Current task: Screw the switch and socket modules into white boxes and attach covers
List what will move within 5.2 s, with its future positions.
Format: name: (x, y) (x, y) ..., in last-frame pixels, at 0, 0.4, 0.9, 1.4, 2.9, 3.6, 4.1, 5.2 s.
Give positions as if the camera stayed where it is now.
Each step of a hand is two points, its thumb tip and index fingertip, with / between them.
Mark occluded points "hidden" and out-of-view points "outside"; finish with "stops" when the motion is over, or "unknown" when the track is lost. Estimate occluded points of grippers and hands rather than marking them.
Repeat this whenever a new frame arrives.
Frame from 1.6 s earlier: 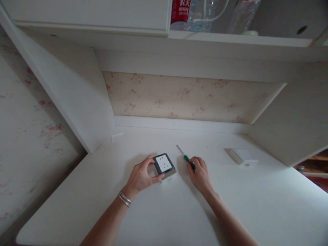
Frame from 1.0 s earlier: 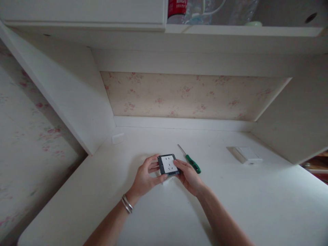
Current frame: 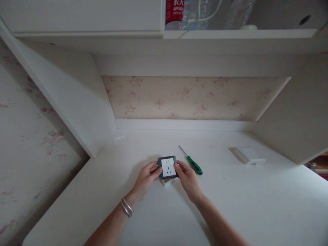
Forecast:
white socket module with dark rim: (168, 167) (166, 167) (166, 170) (165, 167) (161, 167) (133, 150) (132, 146) (119, 143)
open white mounting box: (167, 182) (167, 182) (167, 182) (167, 182) (167, 182) (167, 182) hidden (157, 166)
small dark screw: hidden hidden hidden hidden hidden (129, 150) (112, 156) (114, 151)
left hand: (163, 169)/(163, 162) (161, 169)/(160, 162) (163, 172)/(162, 171) (160, 165)/(160, 164) (157, 170)/(162, 165) (126, 152)/(129, 150) (110, 156)/(112, 158) (118, 151)/(115, 151)
right hand: (176, 164)/(172, 161) (174, 168)/(171, 161) (173, 168)/(172, 167) (172, 168)/(171, 166) (166, 170)/(166, 165) (137, 154)/(132, 152) (136, 141)/(138, 141) (171, 175)/(171, 174)

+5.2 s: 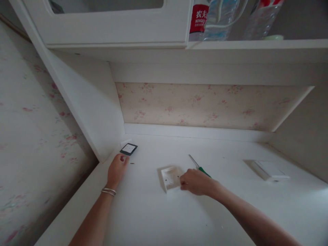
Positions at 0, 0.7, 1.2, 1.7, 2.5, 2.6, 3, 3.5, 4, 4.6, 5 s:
green-handled screwdriver: (201, 169) (201, 169) (201, 169) (201, 169) (201, 169) (201, 169) (201, 169) (201, 169) (201, 169) (201, 169) (207, 173)
open white mounting box: (171, 178) (142, 141) stops
white box with dark switch module: (271, 172) (271, 172) (271, 172) (269, 170) (216, 162) (195, 164) (161, 172) (160, 170) (160, 170) (168, 178) (177, 185)
white square cover frame: (272, 169) (272, 169) (272, 169) (271, 168) (216, 159) (195, 162) (161, 166) (165, 150) (158, 142) stops
white switch rocker: hidden hidden hidden hidden hidden hidden (164, 168) (162, 169) (162, 167) (171, 176) (180, 184)
white switch rocker: hidden hidden hidden hidden hidden hidden (159, 165) (157, 166) (156, 170) (165, 178) (172, 184)
left hand: (127, 157)/(125, 157) (129, 160)/(130, 162) (129, 161)/(130, 160) (129, 161)/(129, 160) (166, 176)/(167, 172) (171, 183)/(167, 170) (165, 183)/(151, 161) (158, 183)/(155, 162) (161, 179)/(155, 163) (169, 189)/(164, 168) (174, 196)/(174, 172)
right hand: (184, 188)/(184, 186) (148, 152)/(149, 147) (188, 155)/(185, 156) (262, 171)/(278, 163) (214, 168)/(221, 155) (196, 173)/(201, 156) (161, 179)/(166, 159) (165, 157)/(171, 151) (156, 146)/(162, 144) (195, 166)/(197, 156) (211, 175)/(207, 174)

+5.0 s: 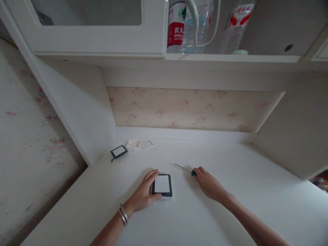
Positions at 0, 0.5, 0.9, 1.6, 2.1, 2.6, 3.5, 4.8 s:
green-handled screwdriver: (193, 173) (195, 191) (192, 186) (190, 185) (195, 191) (182, 179) (193, 190) (187, 190)
white switch rocker: (166, 184) (168, 186) (167, 186) (167, 186) (168, 187) (168, 186) (167, 187) (160, 168)
left hand: (160, 196)/(160, 173) (166, 196)/(165, 176) (166, 197)/(165, 177) (166, 197)/(165, 177) (167, 197)/(166, 177) (166, 197)/(164, 175) (168, 199)/(167, 177) (159, 169)/(161, 166)
right hand: (195, 175)/(193, 174) (197, 195)/(198, 193) (195, 190)/(196, 187) (192, 188)/(192, 185) (197, 196)/(197, 193) (185, 183)/(188, 179) (196, 196)/(203, 202) (188, 193)/(192, 203)

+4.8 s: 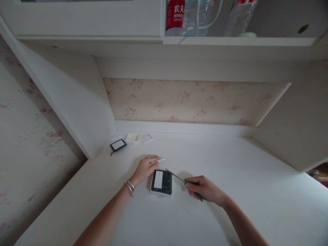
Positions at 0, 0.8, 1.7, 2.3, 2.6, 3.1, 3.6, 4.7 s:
green-handled screwdriver: (186, 182) (186, 182) (181, 180) (182, 183) (187, 180) (196, 185) (195, 186) (182, 167)
white switch rocker: (159, 161) (151, 155) (149, 146) stops
white switch rocker: (158, 180) (158, 180) (158, 179) (158, 179) (157, 176) (148, 152) (152, 144) (144, 147)
left hand: (158, 162)/(160, 159) (153, 159)/(155, 154) (160, 191)/(161, 171) (160, 191)/(161, 172) (160, 186)/(159, 169) (152, 156)/(148, 148) (156, 147)/(154, 144) (160, 195)/(158, 170)
right hand: (187, 185)/(191, 194) (189, 191)/(184, 180) (183, 181)/(188, 184) (183, 185)/(186, 192) (189, 181)/(190, 189) (197, 185)/(197, 194) (197, 187)/(194, 190) (187, 156)/(191, 151)

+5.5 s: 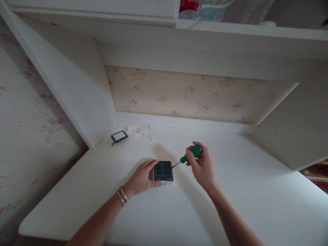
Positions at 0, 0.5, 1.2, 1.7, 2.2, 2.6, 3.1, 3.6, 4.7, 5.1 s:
green-handled screwdriver: (184, 159) (172, 152) (170, 153) (171, 156) (171, 156) (171, 157) (172, 157) (165, 156) (163, 157) (153, 156)
right hand: (189, 152)/(193, 143) (172, 152)/(168, 145) (168, 148)/(166, 144) (170, 148)/(166, 144) (168, 149)/(168, 148) (170, 152)/(165, 147) (170, 152)/(170, 148) (169, 149)/(167, 148) (161, 150)/(165, 149) (152, 153)/(145, 152)

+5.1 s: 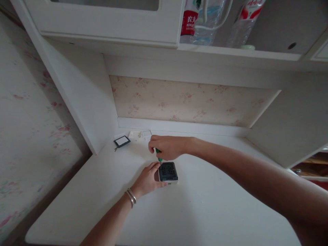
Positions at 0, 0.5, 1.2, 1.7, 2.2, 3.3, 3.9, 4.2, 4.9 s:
green-handled screwdriver: (159, 157) (161, 156) (164, 157) stops
right hand: (159, 154)/(152, 153) (158, 150)/(155, 153) (161, 151)/(158, 153) (161, 148)/(162, 149) (162, 147)/(162, 148) (163, 155)/(157, 151) (164, 149)/(161, 147) (160, 148)/(161, 147) (164, 153)/(158, 147)

